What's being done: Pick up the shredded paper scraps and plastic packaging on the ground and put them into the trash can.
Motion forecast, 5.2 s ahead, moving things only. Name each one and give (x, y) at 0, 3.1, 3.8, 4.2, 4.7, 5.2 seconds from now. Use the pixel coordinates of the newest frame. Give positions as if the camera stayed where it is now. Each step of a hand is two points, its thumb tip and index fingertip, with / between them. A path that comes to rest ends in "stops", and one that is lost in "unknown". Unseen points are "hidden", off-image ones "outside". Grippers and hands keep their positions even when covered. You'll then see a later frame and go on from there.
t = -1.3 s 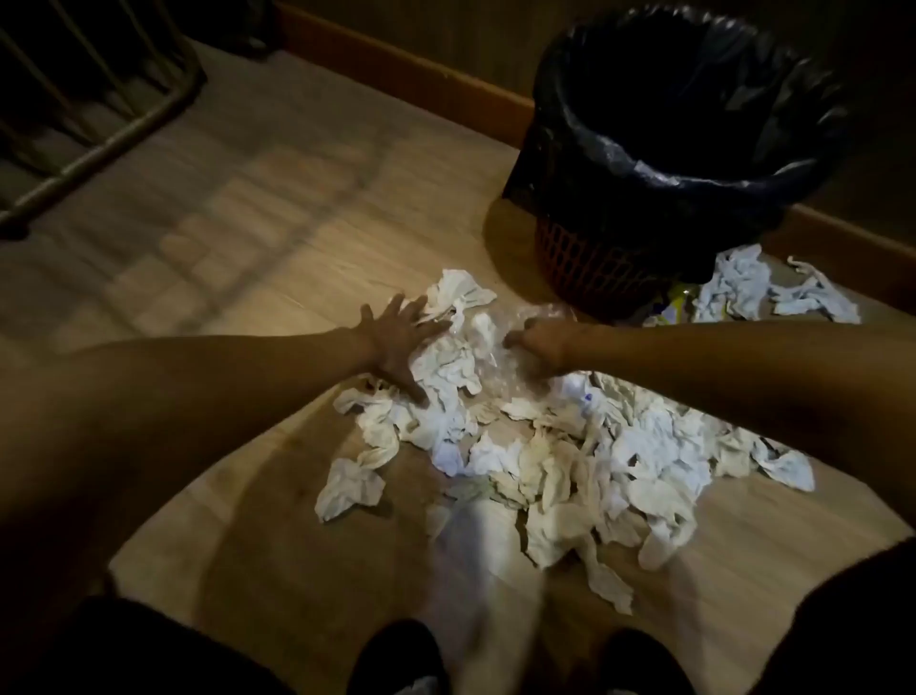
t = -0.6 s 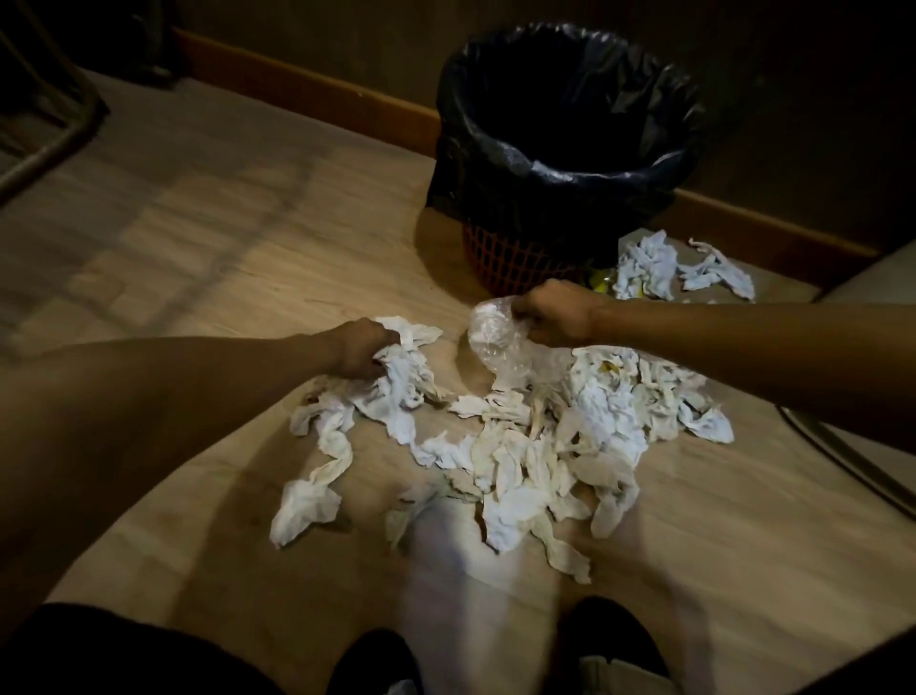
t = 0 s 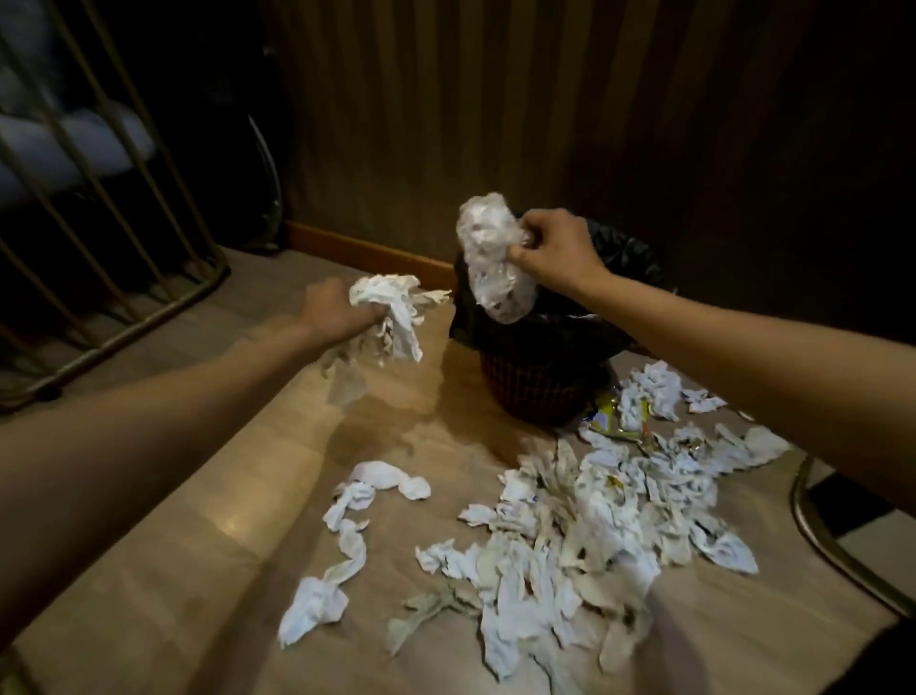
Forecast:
bunch of white tissue scraps: (389, 312) (531, 295) stops
bunch of white tissue scraps: (336, 559) (399, 533) (451, 569) (416, 548) (399, 555) (411, 428)
bunch of white tissue scraps: hidden (519, 487) (561, 500) (555, 501) (560, 501) (500, 444)
left hand: (389, 305)/(365, 301) (395, 532)/(421, 493) (443, 559)/(469, 560) (393, 592)/(421, 545) (372, 573)/(401, 550) (402, 430)/(407, 413)
right hand: (514, 249)/(520, 252) (526, 463)/(502, 443) (573, 489)/(551, 473) (568, 490)/(544, 469) (570, 482)/(550, 469) (509, 420)/(495, 396)

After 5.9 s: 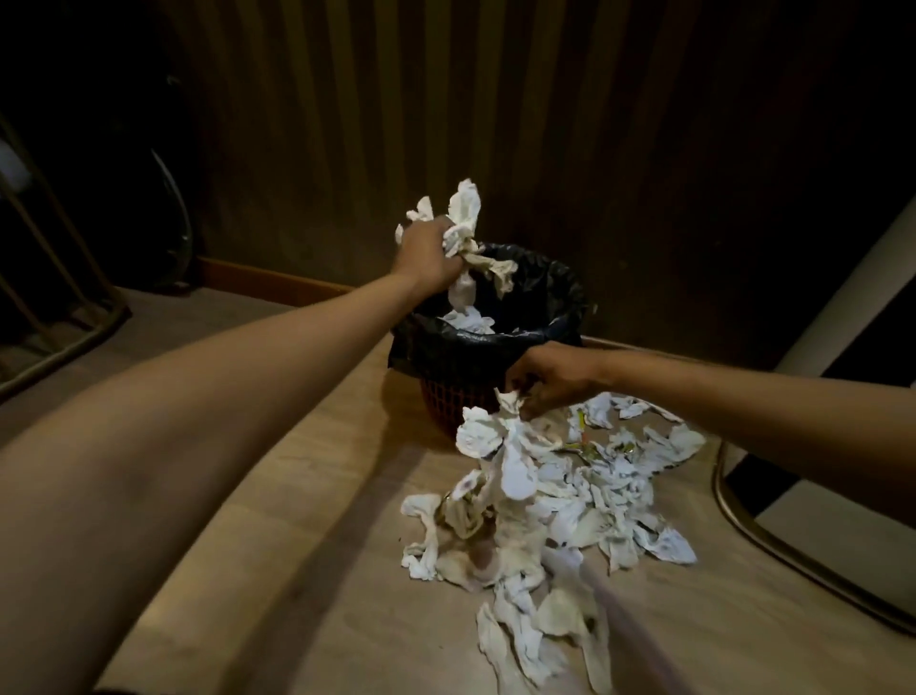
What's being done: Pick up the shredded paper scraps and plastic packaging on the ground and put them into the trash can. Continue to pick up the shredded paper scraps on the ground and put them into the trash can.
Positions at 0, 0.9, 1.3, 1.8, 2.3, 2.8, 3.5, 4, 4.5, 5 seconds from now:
bunch of white tissue scraps: (458, 236) (465, 322) hidden hidden hidden hidden hidden hidden hidden hidden
bunch of white tissue scraps: (504, 441) (517, 236) (498, 297) (502, 323) (502, 323) (502, 323) hidden hidden hidden hidden
bunch of white tissue scraps: hidden (461, 538) (461, 538) (461, 538) (472, 542) (539, 560) (566, 515) (564, 506) (568, 472) (518, 387)
bunch of white tissue scraps: hidden hidden hidden hidden (617, 480) (626, 484) (642, 496) (686, 485) (678, 355) (554, 260)
left hand: (459, 261)/(455, 249) (380, 295)/(378, 274) (363, 381)/(362, 372) (420, 503)/(428, 442) (461, 572)/(484, 482) (525, 630)/(553, 534) (538, 505)/(549, 476) (550, 509)/(564, 459) (559, 456)/(551, 438) (531, 387)/(519, 351)
right hand: (520, 412)/(509, 393) (541, 224)/(541, 218) (512, 259)/(521, 234) (611, 321)/(605, 313) (676, 470)/(670, 455) (662, 532)/(619, 449) (668, 495)/(651, 478) (712, 491)/(695, 471) (684, 365)/(683, 343) (566, 254)/(567, 236)

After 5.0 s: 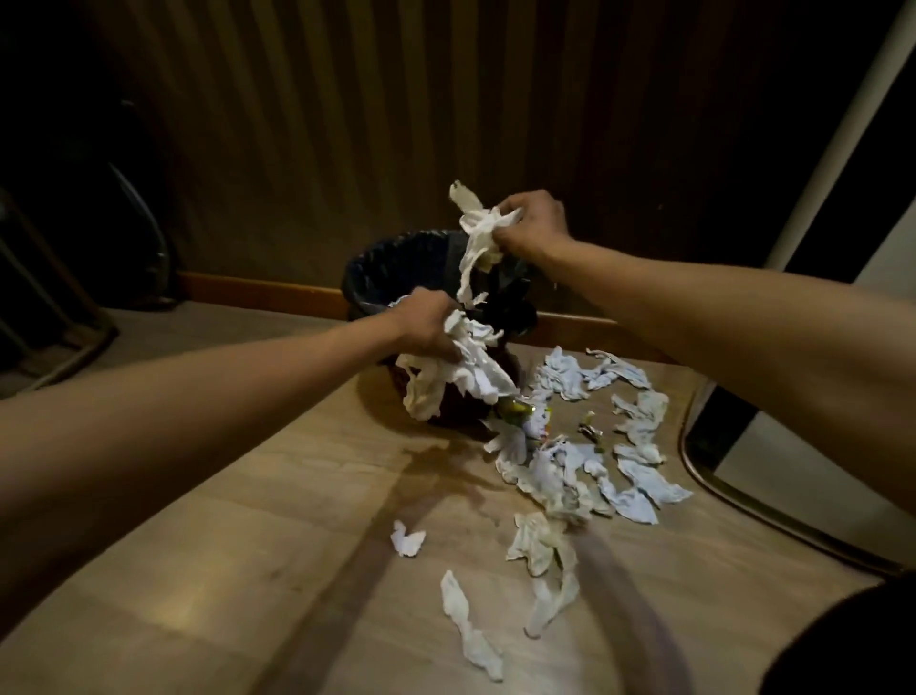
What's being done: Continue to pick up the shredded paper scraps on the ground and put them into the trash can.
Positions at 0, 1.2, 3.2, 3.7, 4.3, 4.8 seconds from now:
bunch of white tissue scraps: (455, 361) (442, 304) stops
bunch of white tissue scraps: (544, 562) (544, 562) (532, 579) (540, 557) (548, 534) (534, 447)
bunch of white tissue scraps: (572, 480) (572, 480) (621, 481) (612, 510) (622, 468) (613, 468)
left hand: (464, 359)/(455, 328) (432, 269)/(413, 227) (490, 600)/(485, 604) unknown
right hand: (490, 230)/(492, 213) (587, 322)/(580, 315) (633, 478)/(624, 462) (637, 517)/(599, 487) (637, 463)/(615, 455) (601, 503)/(598, 459)

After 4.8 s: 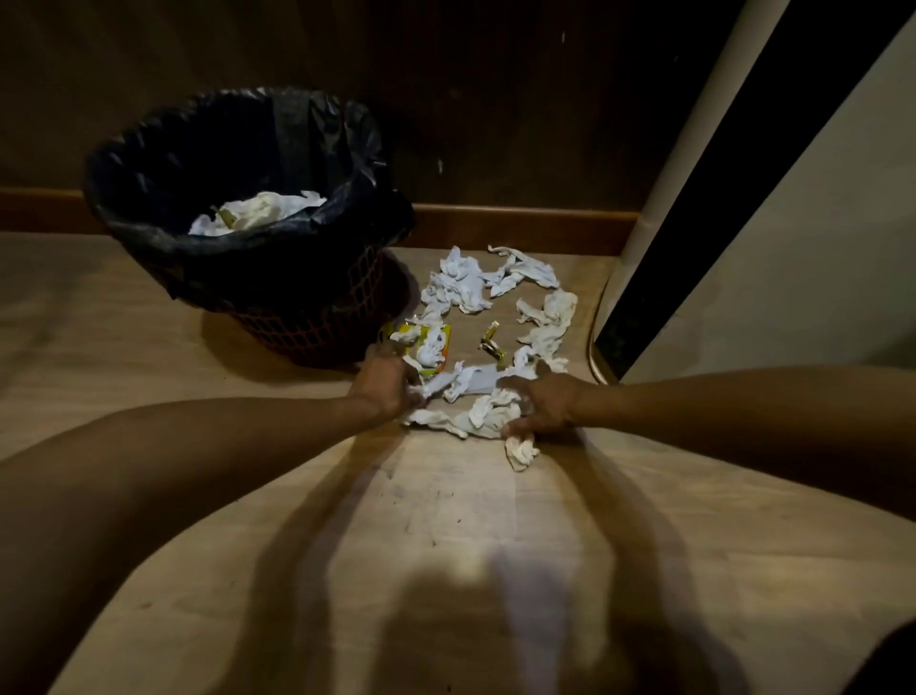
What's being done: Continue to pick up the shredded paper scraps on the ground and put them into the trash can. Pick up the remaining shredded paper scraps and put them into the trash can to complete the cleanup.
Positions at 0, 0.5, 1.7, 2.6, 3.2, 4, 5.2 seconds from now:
bunch of white tissue scraps: (426, 380) (437, 389) (405, 369) (218, 133) (230, 207) hidden hidden
yellow snack wrapper: (417, 344) (416, 358) (400, 347) (210, 95) hidden hidden hidden
bunch of white tissue scraps: (508, 408) (510, 375) (499, 319) (479, 248) (463, 237) (297, 159) (315, 164)
bunch of white tissue scraps: hidden hidden (419, 441) (419, 441) (419, 441) (419, 441) (439, 431)
left hand: (419, 401)/(416, 391) (427, 407)/(422, 373) (398, 385)/(391, 349) (219, 155)/(190, 122) (230, 152)/(182, 86) (39, 171)/(26, 151) (405, 452)/(453, 401)
right hand: (502, 435)/(500, 381) (527, 372)/(520, 338) (512, 326)/(510, 297) (485, 246)/(483, 208) (462, 232)/(460, 205) (241, 113)/(254, 17) (534, 309)/(529, 274)

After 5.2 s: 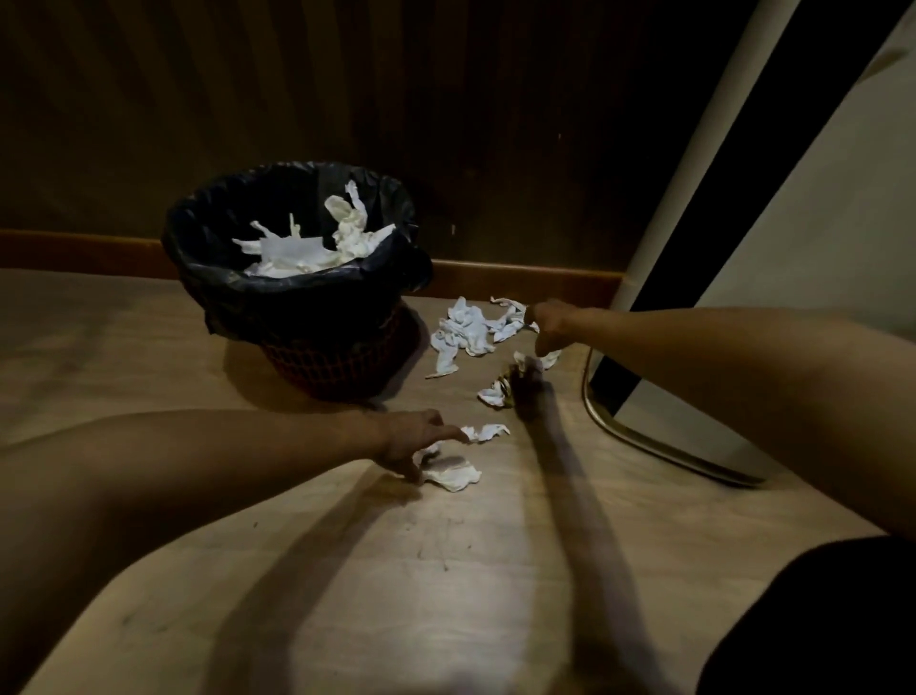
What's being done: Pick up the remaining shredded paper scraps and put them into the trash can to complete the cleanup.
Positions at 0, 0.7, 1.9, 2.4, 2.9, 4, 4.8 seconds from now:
bunch of white tissue scraps: (451, 463) (473, 429) (457, 378) (462, 353) (475, 370) (409, 398) (286, 210)
bunch of white tissue scraps: (527, 341) (522, 360) (518, 331) (516, 330) (513, 324) (498, 348) (492, 291)
left hand: (422, 480)/(466, 433) (472, 429)/(465, 421) (474, 384)/(460, 340) (478, 379)/(465, 334) (476, 380)/(484, 371) (403, 392)/(406, 384) (254, 195)/(235, 199)
right hand: (538, 352)/(532, 323) (531, 374)/(534, 366) (537, 343)/(531, 342) (508, 342)/(522, 315) (521, 335)/(522, 303) (502, 330)/(498, 326) (494, 284)/(485, 276)

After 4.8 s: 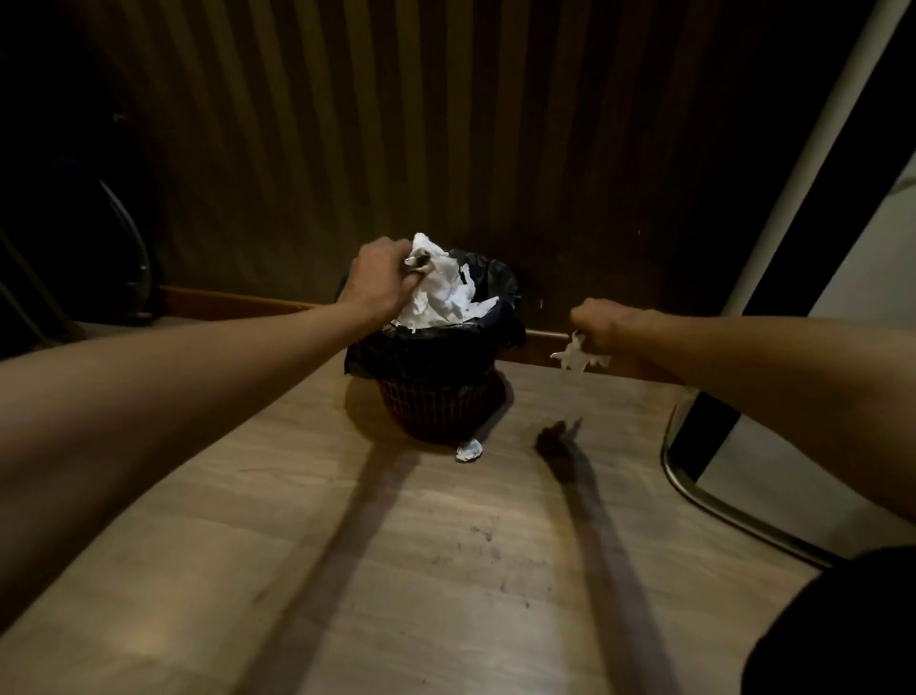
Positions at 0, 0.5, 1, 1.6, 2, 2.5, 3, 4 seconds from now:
bunch of white tissue scraps: (432, 279) (417, 290) (410, 310) stops
bunch of white tissue scraps: (578, 354) (519, 270) (450, 273) (445, 307) stops
small white paper scrap: (469, 450) (469, 450) (469, 450) (469, 450) (464, 449) (488, 470) (541, 468) hidden
left hand: (422, 267)/(408, 270) (422, 278)/(412, 251) (370, 278)/(368, 260) (327, 395)/(325, 392) (334, 464)/(335, 451) (337, 480)/(341, 466) (342, 476)/(347, 461) (353, 447)/(358, 429)
right hand: (583, 345)/(575, 338) (527, 268)/(531, 253) (469, 263)/(463, 233) (538, 381)/(537, 372) (493, 463)/(475, 452) (496, 475)/(491, 468) (550, 466)/(546, 462) (486, 267)/(479, 273)

